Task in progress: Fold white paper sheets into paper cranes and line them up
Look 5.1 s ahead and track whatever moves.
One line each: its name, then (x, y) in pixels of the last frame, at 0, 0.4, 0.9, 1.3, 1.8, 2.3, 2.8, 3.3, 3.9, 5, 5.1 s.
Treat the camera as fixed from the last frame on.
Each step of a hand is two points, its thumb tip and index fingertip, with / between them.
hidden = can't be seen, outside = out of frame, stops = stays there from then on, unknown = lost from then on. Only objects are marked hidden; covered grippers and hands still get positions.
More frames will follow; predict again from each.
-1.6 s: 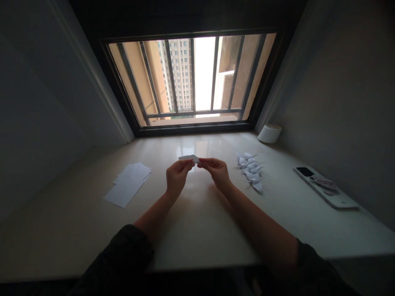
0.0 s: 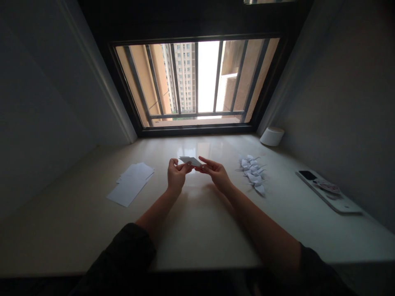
partly folded white paper crane: (192, 162) (194, 168) (196, 160) (199, 165) (197, 166) (198, 165) (197, 165) (199, 162) (202, 161) stops
left hand: (190, 162)/(179, 165) (191, 168)/(192, 168) (198, 167)/(196, 159) (195, 166)/(197, 162) (195, 167)/(195, 164) (196, 167)/(195, 163) (195, 166)/(195, 164) (196, 167)/(193, 157) stops
right hand: (202, 166)/(199, 157) (199, 168)/(197, 163) (200, 167)/(200, 157) (199, 169)/(198, 161) (199, 168)/(199, 165) (202, 165)/(201, 163) (201, 165)/(201, 163) (202, 166)/(202, 164) (202, 166)/(202, 164) (205, 164)/(208, 164) (205, 164)/(208, 164)

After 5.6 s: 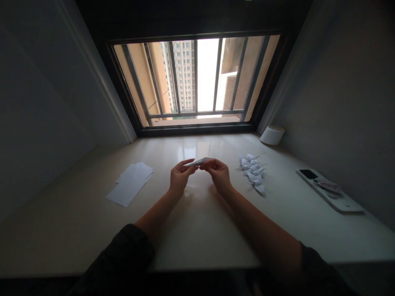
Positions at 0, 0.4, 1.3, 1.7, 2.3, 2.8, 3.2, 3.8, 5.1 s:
partly folded white paper crane: (201, 162) (202, 161) (205, 160) (207, 160) (209, 161) (210, 161) (203, 167) (195, 162) (195, 162)
left hand: (197, 166)/(194, 160) (197, 166)/(194, 157) (198, 166)/(199, 170) (198, 167)/(199, 169) (200, 169)/(201, 171) (200, 168)/(200, 172) (197, 166)/(198, 166) (193, 164)/(195, 166) (196, 167)/(196, 162)
right hand: (203, 165)/(206, 165) (204, 163)/(207, 164) (205, 163)/(212, 164) (204, 162)/(211, 157) (205, 161)/(210, 156) (207, 160)/(212, 155) (199, 168)/(203, 155) (199, 167)/(204, 154) (201, 166)/(198, 162)

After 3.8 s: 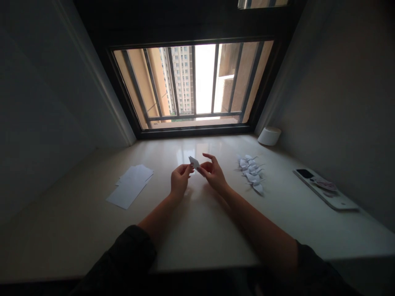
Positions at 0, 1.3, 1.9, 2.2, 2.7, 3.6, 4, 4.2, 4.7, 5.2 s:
left hand: (193, 165)/(194, 168) (196, 169)/(196, 164) (197, 169)/(196, 165) (197, 169)/(196, 165) (196, 169)/(195, 166) (199, 171)/(197, 170) (197, 169)/(194, 163) (196, 169)/(194, 163) (198, 170)/(197, 170) (193, 166)/(193, 171)
right hand: (198, 168)/(203, 155) (200, 168)/(198, 164) (199, 168)/(197, 166) (198, 168)/(198, 168) (196, 173)/(198, 170) (199, 169)/(199, 170) (199, 169)/(198, 171) (198, 170)/(198, 170) (198, 172)/(197, 171) (195, 174)/(195, 174)

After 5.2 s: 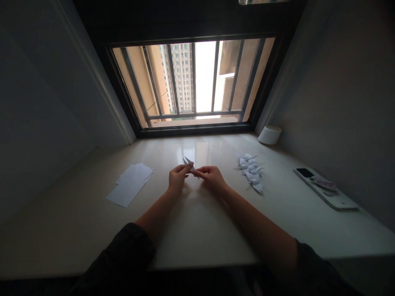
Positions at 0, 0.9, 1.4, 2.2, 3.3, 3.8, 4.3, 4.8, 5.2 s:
left hand: (192, 164)/(192, 169) (190, 163)/(191, 161) (185, 160)/(188, 160) (189, 161)/(192, 162) (190, 163)/(194, 167) (193, 165)/(196, 170) (196, 167)/(196, 174) (196, 167)/(198, 171) (195, 166)/(197, 169)

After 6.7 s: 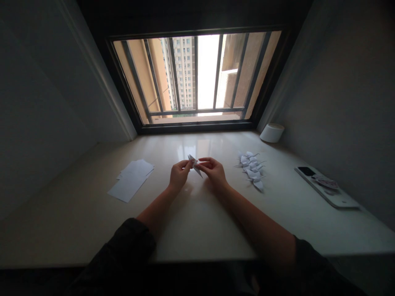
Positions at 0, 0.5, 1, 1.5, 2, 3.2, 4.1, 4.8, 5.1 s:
right hand: (198, 165)/(199, 161) (199, 165)/(205, 165) (198, 169)/(195, 169) (198, 170)/(195, 168) (197, 171)/(196, 170) (199, 163)/(199, 161) (196, 167)/(197, 164) stops

